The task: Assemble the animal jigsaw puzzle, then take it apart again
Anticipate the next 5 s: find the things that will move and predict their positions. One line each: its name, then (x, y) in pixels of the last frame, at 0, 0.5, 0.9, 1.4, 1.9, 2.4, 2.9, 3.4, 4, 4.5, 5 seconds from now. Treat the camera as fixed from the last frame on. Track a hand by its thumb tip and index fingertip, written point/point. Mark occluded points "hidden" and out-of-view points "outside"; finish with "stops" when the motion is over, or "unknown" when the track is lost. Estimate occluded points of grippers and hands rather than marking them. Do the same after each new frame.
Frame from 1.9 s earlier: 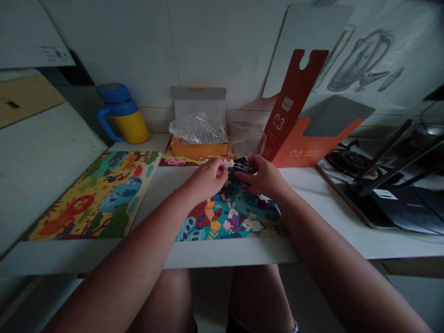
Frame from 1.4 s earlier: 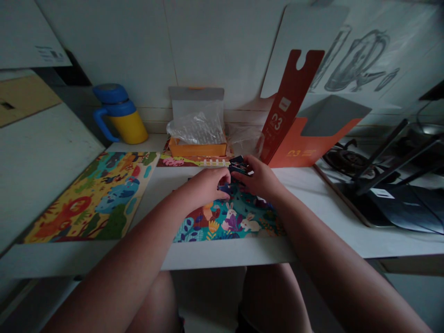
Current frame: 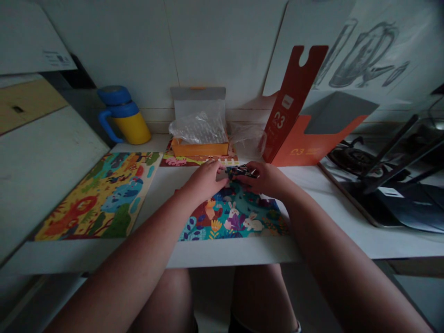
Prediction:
stack of jigsaw pieces: (240, 173) (245, 173) (245, 167) (245, 173) (242, 169) (243, 172) (236, 170) (235, 170) (239, 168) (296, 286) (251, 252)
teal animal jigsaw puzzle: (233, 215) (233, 215) (233, 215) (233, 215) (233, 215) (233, 215) (233, 215) (233, 215) (233, 215) (219, 214) (219, 200)
left hand: (226, 179)/(225, 171) (222, 174)/(224, 174) (228, 177)/(227, 172) (234, 184)/(227, 172) (233, 182)/(227, 174) (231, 181)/(228, 169) (232, 183)/(227, 175) (231, 184)/(228, 169) (233, 177)/(233, 161) (201, 166)/(196, 174) (211, 175)/(202, 175)
right hand: (237, 178)/(245, 179) (243, 160)/(244, 170) (248, 155)/(242, 164) (246, 159)/(245, 169) (242, 158)/(239, 168) (242, 160)/(245, 172) (239, 161)/(241, 173) (235, 168)/(237, 174) (236, 169)/(236, 169) (341, 297)/(268, 270) (272, 270)/(245, 254)

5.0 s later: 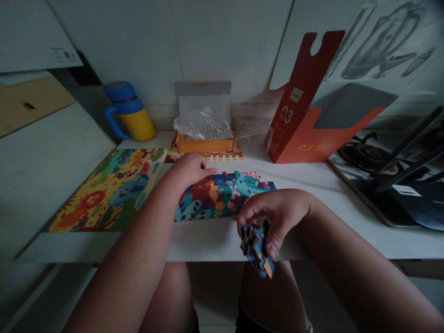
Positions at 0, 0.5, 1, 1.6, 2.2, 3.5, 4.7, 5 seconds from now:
stack of jigsaw pieces: (257, 248) (237, 207) (237, 169) (234, 182) (244, 187) stops
teal animal jigsaw puzzle: (223, 196) (220, 194) (224, 197) (224, 197) (236, 203) stops
red and blue jigsaw pieces: hidden hidden hidden hidden (211, 171) (211, 177) (200, 176) (201, 177)
left hand: (216, 171)/(207, 171) (215, 183)/(213, 170) (231, 170)/(234, 165) (202, 165)/(195, 173) (210, 180)/(206, 167) (213, 186)/(211, 177) (200, 186)/(199, 179) (199, 192)/(200, 178)
right hand: (279, 267)/(250, 250) (240, 217)/(232, 209) (236, 172)/(233, 169) (231, 183)/(231, 182) (242, 188)/(239, 188) (239, 189)/(239, 190) stops

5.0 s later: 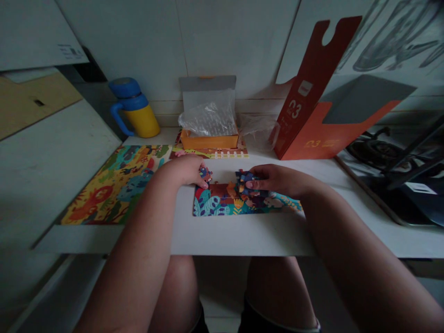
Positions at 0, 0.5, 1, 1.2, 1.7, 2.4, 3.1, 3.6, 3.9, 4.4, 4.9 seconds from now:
stack of jigsaw pieces: (248, 183) (248, 183) (247, 183) (247, 183) (247, 183) (247, 182) (247, 183) (246, 176) (244, 173) (251, 167) (246, 166)
red and blue jigsaw pieces: (205, 173) (205, 173) (203, 169) (203, 178) (209, 188) (209, 184) (209, 173) (214, 164) (220, 170) (221, 171) hidden
light blue leaf-pattern jigsaw pieces: (209, 205) (209, 205) (209, 205) (209, 205) (209, 205) (209, 205) (210, 193) (214, 191) stops
left hand: (204, 188)/(204, 174) (206, 187)/(203, 174) (208, 183)/(205, 175) (207, 192)/(204, 184) (205, 204)/(204, 187) (210, 199)/(207, 194) (212, 183)/(209, 178) (219, 174)/(215, 168) (229, 182)/(227, 177) (230, 184)/(231, 175) unknown
right hand: (245, 188)/(242, 186) (244, 187)/(244, 187) (245, 188)/(244, 187) (244, 188)/(244, 187) (244, 189)/(243, 187) (245, 190)/(243, 186) (245, 188)/(244, 188) (245, 176)/(237, 176) (245, 174)/(235, 172) (255, 167)/(244, 167) (242, 171)/(241, 161)

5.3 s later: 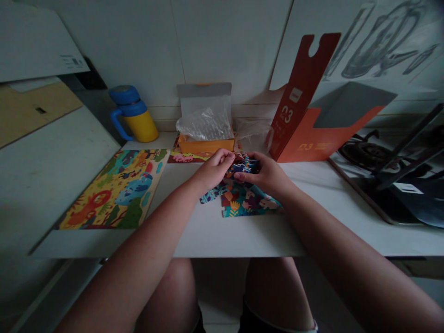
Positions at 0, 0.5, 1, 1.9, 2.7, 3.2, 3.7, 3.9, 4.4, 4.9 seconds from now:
stack of jigsaw pieces: (244, 166) (243, 173) (247, 173) (246, 174) (245, 175) (245, 175) (245, 176) (246, 171) (259, 164) (285, 173)
teal animal jigsaw puzzle: (250, 200) (250, 200) (250, 200) (250, 200) (250, 200) (250, 200) (250, 200) (250, 200) (250, 200) (264, 196)
light blue leaf-pattern jigsaw pieces: (212, 194) hidden hidden (218, 188) (221, 189) (223, 190) (228, 165) (233, 166) hidden hidden
left hand: (235, 154)/(236, 159) (244, 160)/(246, 159) (246, 159)/(249, 157) (211, 203)/(209, 185) (223, 192)/(219, 182) (222, 198)/(220, 183) (230, 176)/(222, 170) (234, 170)/(228, 167) (236, 170)/(235, 167) (240, 222)/(251, 185)
right hand: (234, 177)/(239, 161) (233, 181)/(235, 165) (238, 183)/(240, 165) (238, 187)/(239, 170) (238, 188)/(240, 170) (238, 188)/(239, 170) (235, 191)/(239, 167) (234, 186)/(240, 162) (247, 172)/(252, 163) (270, 176)/(272, 177)

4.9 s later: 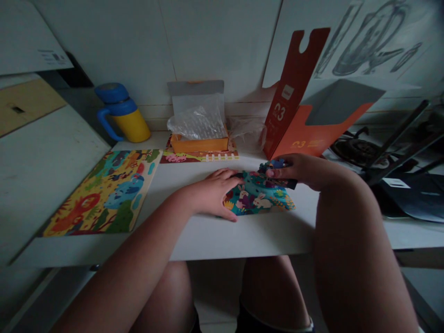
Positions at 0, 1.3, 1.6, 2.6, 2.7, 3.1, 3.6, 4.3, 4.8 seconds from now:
stack of jigsaw pieces: (279, 171) (233, 173) (251, 157) (242, 173) stops
teal animal jigsaw puzzle: (257, 195) (229, 194) stops
blue and purple jigsaw pieces: hidden hidden (217, 173) (213, 170) (212, 169) (212, 171) (211, 179) (212, 175) (201, 180)
right hand: (264, 175)/(266, 176) (233, 189)/(235, 169) (238, 169)/(252, 153) (235, 186)/(241, 167) stops

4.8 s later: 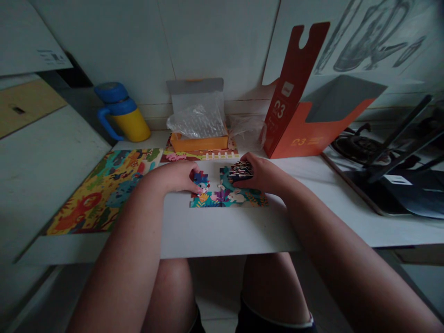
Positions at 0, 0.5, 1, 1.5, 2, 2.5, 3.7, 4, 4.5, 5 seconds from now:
blue and purple jigsaw pieces: (201, 179) (202, 179) (203, 177) (202, 190) (208, 194) (209, 194) (205, 190) (204, 195) (200, 186) (215, 172)
left hand: (201, 193)/(197, 179) (202, 196)/(200, 178) (205, 187)/(201, 183) (198, 201)/(201, 188) (200, 212)/(202, 193) (201, 209)/(203, 191) (198, 204)/(200, 184) (206, 204)/(201, 196) (204, 192)/(195, 188) (222, 175)/(216, 174)
right hand: (235, 185)/(241, 166) (235, 185)/(241, 166) (235, 185)/(241, 166) (235, 185)/(241, 166) (235, 185)/(240, 166) (235, 185)/(240, 166) (235, 185)/(241, 166) (235, 185)/(240, 166) (235, 184)/(240, 166) (232, 187)/(230, 166)

